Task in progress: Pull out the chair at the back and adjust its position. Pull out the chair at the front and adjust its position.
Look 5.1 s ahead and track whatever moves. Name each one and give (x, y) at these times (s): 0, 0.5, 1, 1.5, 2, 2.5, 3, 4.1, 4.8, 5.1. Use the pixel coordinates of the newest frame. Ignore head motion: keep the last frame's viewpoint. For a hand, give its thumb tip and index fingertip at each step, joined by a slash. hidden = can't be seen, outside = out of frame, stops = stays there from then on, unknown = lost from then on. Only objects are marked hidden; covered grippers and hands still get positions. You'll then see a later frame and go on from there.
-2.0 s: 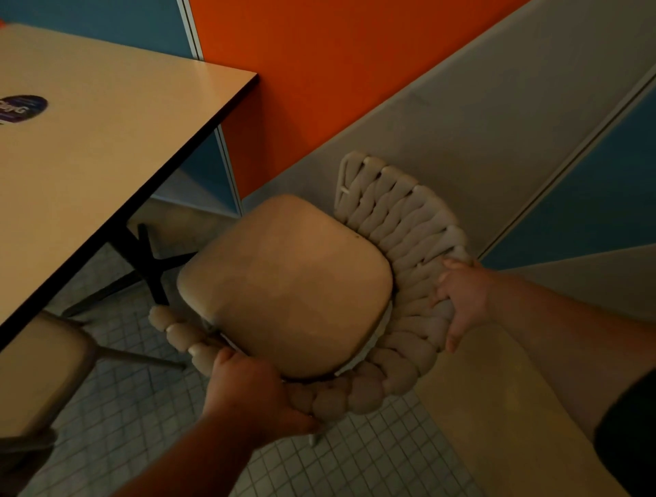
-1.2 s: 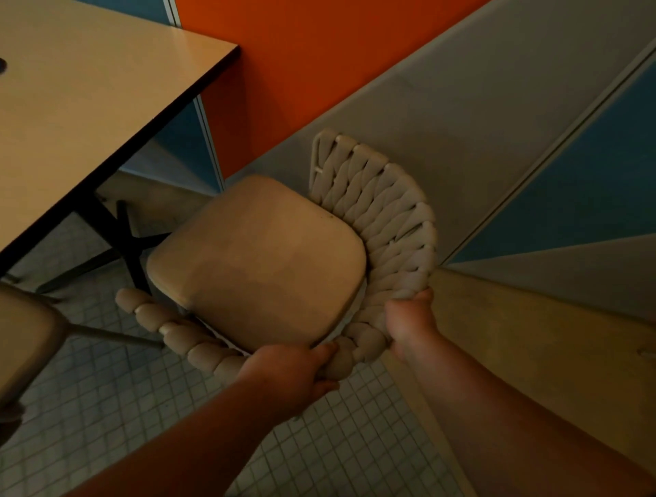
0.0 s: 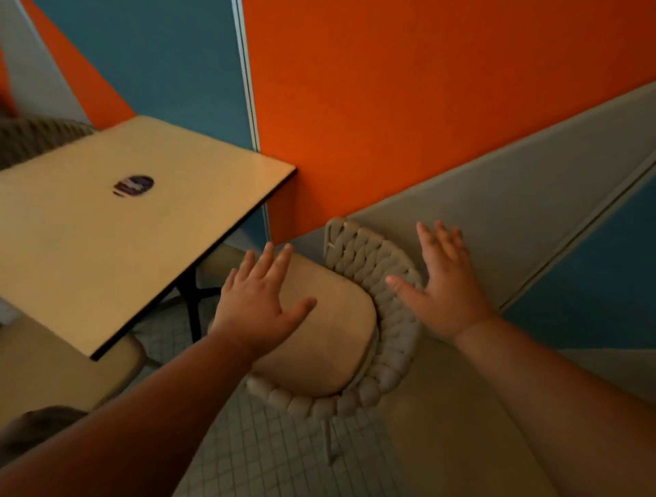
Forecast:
beige woven-back chair: (326, 330) (326, 330) (326, 330) (326, 330) (326, 330) (325, 325) (314, 316) (293, 303) (259, 321) (259, 321)
left hand: (312, 292)/(283, 240) (229, 195)/(182, 139) (274, 170)/(203, 111) (361, 196)/(282, 130) (411, 294)/(347, 287) (427, 341)/(384, 357) (404, 333)/(371, 358) (375, 311)/(340, 327) (411, 263)/(358, 252) (442, 245)/(374, 231)
right hand: (390, 274)/(422, 220) (349, 173)/(375, 106) (376, 107)/(371, 54) (422, 160)/(407, 100) (436, 240)/(390, 211) (430, 318)/(419, 306) (411, 309)/(409, 287) (381, 288)/(374, 277) (426, 192)/(400, 163) (446, 174)/(409, 140)

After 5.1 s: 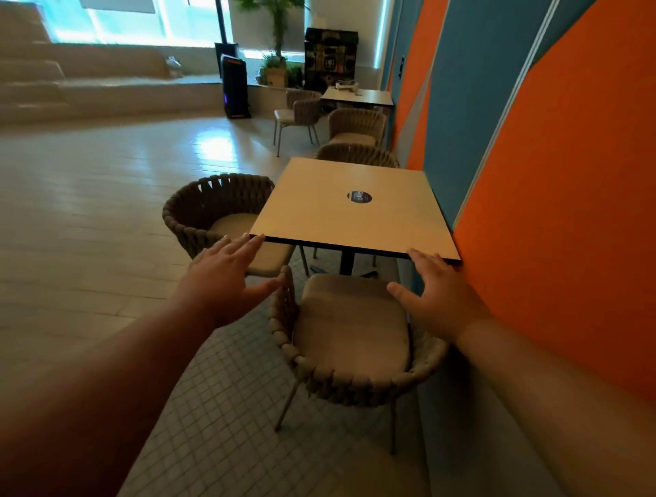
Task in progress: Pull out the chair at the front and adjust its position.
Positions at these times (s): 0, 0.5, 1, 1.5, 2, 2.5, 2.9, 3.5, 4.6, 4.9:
beige woven-back chair: (226, 223) (226, 223) (226, 223) (226, 223) (226, 223) (226, 223) (226, 223) (226, 223) (241, 236) (241, 241)
left hand: (280, 276)/(260, 228) (133, 292)/(112, 248) (16, 206)/(17, 173) (52, 149)/(53, 125) (77, 137)/(90, 121) (143, 137)/(156, 124) (170, 143)/(189, 137) (187, 173)/(207, 177) (197, 189)/(194, 183) (193, 189)/(192, 189)
right hand: (390, 282)/(410, 245) (228, 277)/(247, 244) (122, 208)/(153, 186) (132, 159)/(156, 145) (140, 155)/(166, 147) (178, 158)/(206, 158) (182, 151)/(213, 165) (175, 185)/(187, 202) (175, 193)/(178, 209) (171, 193)/(177, 210)

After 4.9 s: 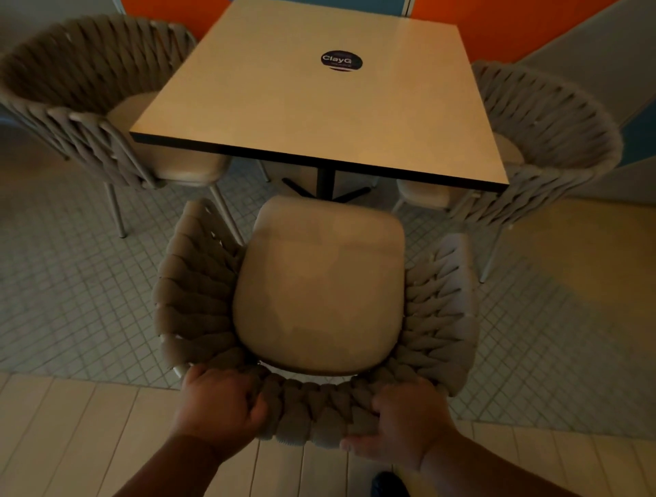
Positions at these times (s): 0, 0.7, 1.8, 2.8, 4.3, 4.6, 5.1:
beige woven-back chair: (319, 305) (319, 304) (287, 296) stops
right hand: (342, 446)/(376, 410) (344, 440)/(387, 418) (373, 68)/outside unknown

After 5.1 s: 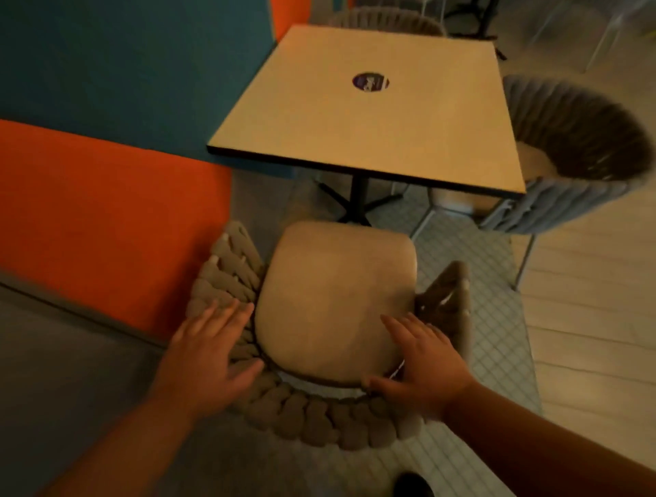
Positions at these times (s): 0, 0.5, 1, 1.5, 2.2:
beige woven-back chair: (333, 318) (329, 323) (331, 301) (329, 280) (327, 290)
left hand: (259, 362)/(247, 305) (283, 417)/(252, 405) (301, 395)/(262, 372) (298, 360)/(261, 341) (271, 283)/(224, 197)
right hand: (362, 380)/(383, 307) (342, 456)/(369, 422) (351, 405)/(379, 383) (348, 367)/(378, 349) (372, 284)/(416, 214)

